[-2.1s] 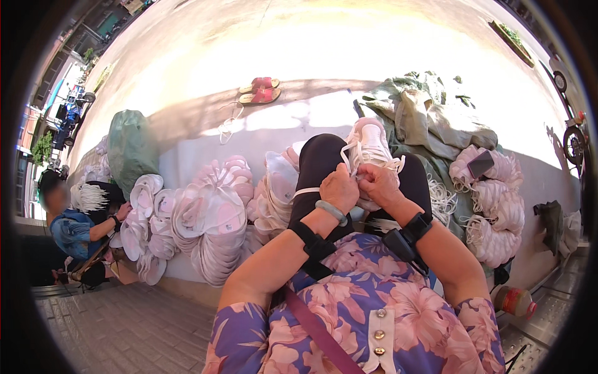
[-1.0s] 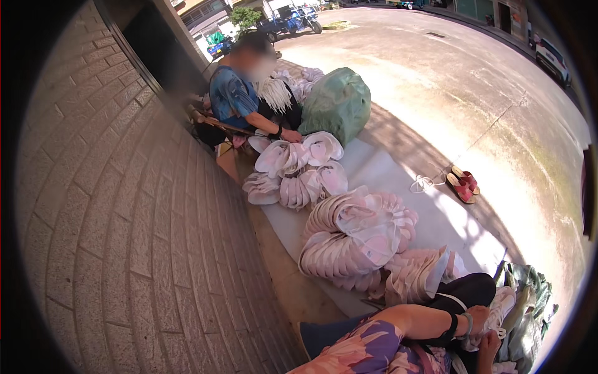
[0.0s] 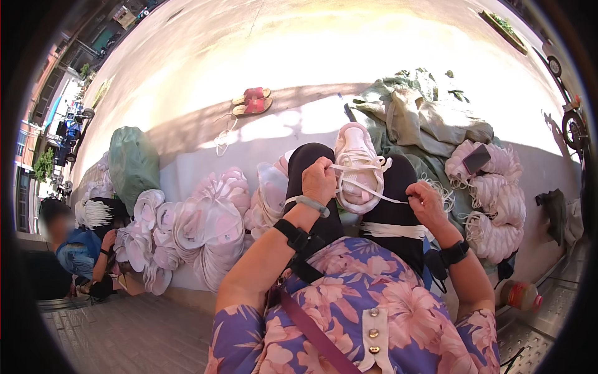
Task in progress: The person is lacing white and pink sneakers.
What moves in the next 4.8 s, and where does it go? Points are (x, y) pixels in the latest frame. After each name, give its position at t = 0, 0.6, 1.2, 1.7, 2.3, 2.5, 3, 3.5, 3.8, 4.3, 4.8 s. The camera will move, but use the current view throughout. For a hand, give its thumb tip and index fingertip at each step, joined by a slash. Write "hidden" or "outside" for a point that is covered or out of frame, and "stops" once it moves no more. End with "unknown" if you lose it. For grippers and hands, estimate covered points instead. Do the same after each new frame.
white and pink sneaker upper: (358, 168) (340, 164) (353, 157) (335, 157) (351, 160) (355, 167) (360, 167) (361, 166) (361, 166) (357, 166) (364, 165)
white shoelace: (362, 174) (339, 164) (357, 159) (339, 159) (359, 164) (356, 170) (363, 168) (360, 168) (361, 167) (362, 165) (372, 163)
left hand: (332, 167)/(332, 166) (363, 177)/(366, 177) (376, 174)/(385, 172) (381, 178)/(387, 183) (369, 186)/(364, 188) (338, 195)/(339, 198) (337, 185)/(339, 189) (336, 190)/(338, 202) (334, 190)/(337, 197) (338, 188)/(341, 196) (346, 182)/(347, 188)
right hand: (408, 196)/(408, 195) (377, 174)/(376, 163) (391, 153)/(394, 162) (378, 163)/(383, 167) (386, 165)/(390, 171) (388, 167)/(392, 172) (391, 168)/(392, 166) (394, 166)/(392, 159) (391, 170)/(391, 155) stops

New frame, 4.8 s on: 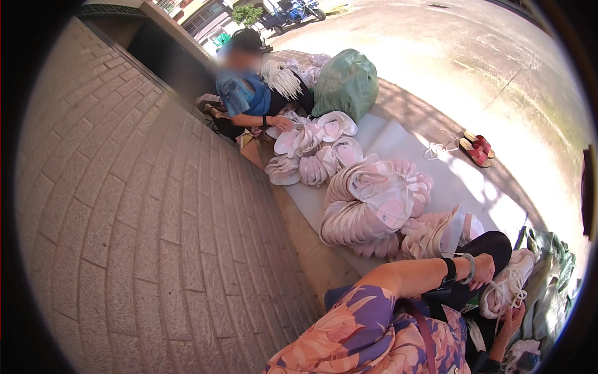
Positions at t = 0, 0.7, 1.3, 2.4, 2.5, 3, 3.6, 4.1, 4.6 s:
white and pink sneaker upper: (507, 284) (506, 280) (510, 279) (521, 265) stops
white and pink sneaker upper: hidden hidden (450, 235) (445, 229) (445, 229) (447, 224) (500, 227) (514, 242) (503, 256)
left hand: (483, 280)/(480, 284) (482, 281)/(475, 288) (484, 279)/(480, 284) (445, 226)/(438, 217) (442, 226)/(435, 216) (431, 218)/(432, 210) (494, 229)/(495, 223) (506, 248)/(506, 236) (493, 253)/(484, 244)
right hand: (511, 305)/(519, 297) (510, 305)/(519, 296) (507, 307)/(517, 298) (506, 330)/(507, 326) (506, 330)/(507, 326) (500, 323)/(508, 317) (509, 306)/(512, 300) (476, 273)/(485, 256) (494, 281)/(497, 263)

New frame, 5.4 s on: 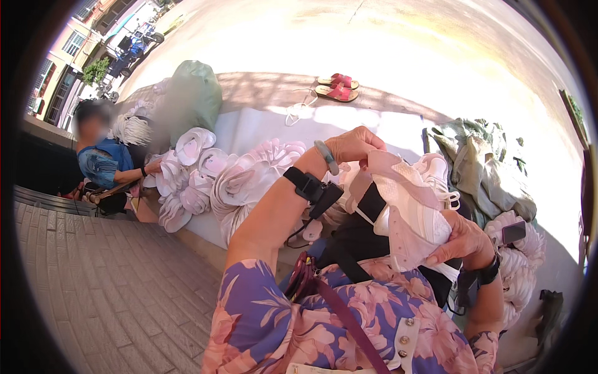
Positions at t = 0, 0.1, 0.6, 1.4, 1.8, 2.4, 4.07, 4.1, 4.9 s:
white and pink sneaker upper: (409, 208) (425, 195) (438, 201) (405, 221) (385, 227) (430, 197) (436, 197) (435, 196) (423, 207)
left hand: (375, 161)/(380, 166) (377, 158)/(386, 161) (407, 207)/(403, 212) (396, 180)/(398, 185) (381, 149)/(390, 172) (389, 215)/(393, 198) (428, 199)/(408, 191) (430, 200)/(410, 191) (417, 231)/(409, 200)
right hand: (433, 263)/(418, 237) (448, 241)/(432, 204) (451, 247)/(435, 203) (434, 263)/(413, 229) (414, 262)/(398, 246) (430, 231)/(414, 206) (447, 202)/(453, 189) (449, 202)/(453, 190) (433, 233)/(450, 210)

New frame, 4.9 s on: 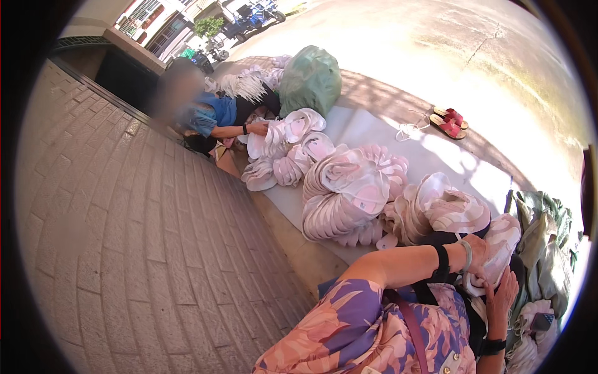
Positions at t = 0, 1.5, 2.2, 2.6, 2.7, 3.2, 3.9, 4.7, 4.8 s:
white shoelace: hidden hidden hidden hidden hidden hidden (497, 300) (519, 296) (518, 293)
left hand: (479, 276)/(484, 245) (468, 256)/(468, 247) (471, 259)/(471, 247) (500, 315)/(506, 301) (499, 323)/(502, 312) (515, 316)/(509, 312) (498, 298)/(490, 294) (498, 248)/(501, 239) (498, 248)/(500, 239)
right hand: (490, 284)/(511, 268) (494, 313)/(496, 313) (495, 310)/(495, 311) (501, 309)/(500, 309) (503, 312)/(503, 306) (521, 309)/(521, 302) (503, 303)/(504, 300) (511, 263)/(510, 261) (510, 260)/(509, 258)

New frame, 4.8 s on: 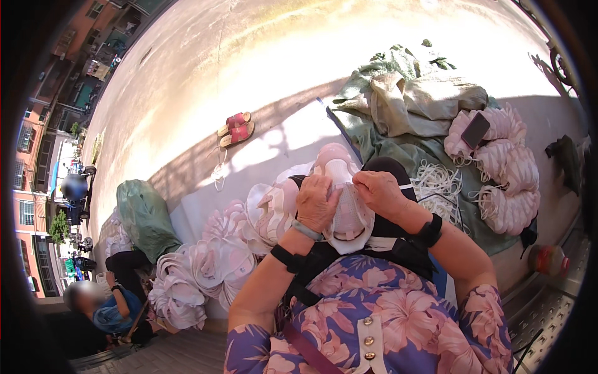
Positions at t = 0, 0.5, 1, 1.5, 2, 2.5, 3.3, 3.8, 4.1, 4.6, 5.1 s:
white shoelace: (405, 187) (344, 183) (343, 183) (343, 184) (341, 183) (340, 181) (339, 188) (340, 188) (341, 191) (336, 190) (333, 189)
left hand: (338, 191)/(330, 184) (339, 187)/(332, 182) (340, 186)/(332, 182) (340, 187)/(331, 183) (337, 196)/(330, 187) (335, 187)/(330, 184) (334, 194)/(330, 186) (332, 194)/(330, 188) (334, 195)/(332, 189) (327, 196)/(325, 188) (326, 194)/(325, 189)
right hand: (359, 184)/(357, 183) (356, 182)/(358, 184) (356, 184)/(357, 183) (355, 180)/(355, 183) (354, 184)/(354, 183) (350, 178)/(353, 177) (349, 185)/(352, 185) (351, 186)/(352, 184) (352, 187)/(354, 186) (345, 188)/(346, 187) (342, 188)/(342, 187)

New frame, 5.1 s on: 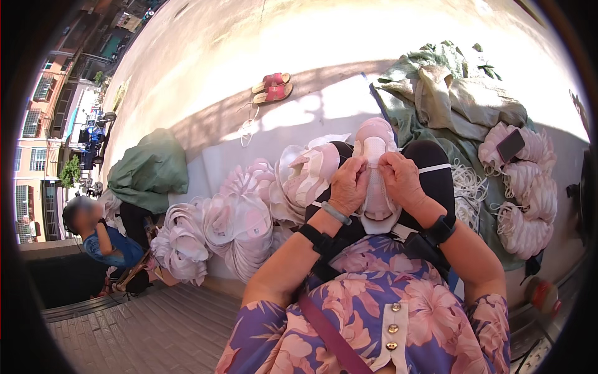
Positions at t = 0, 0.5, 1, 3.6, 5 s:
white shoelace: (373, 165) (386, 162) (347, 164) (373, 166) (373, 168)
left hand: (365, 169)/(365, 163) (378, 161)/(375, 160) (284, 160)/(287, 165) (59, 127)/(63, 125) (376, 183)/(382, 177)
right hand: (382, 166)/(383, 165) (391, 163)/(393, 167) (396, 172)/(398, 161) unknown

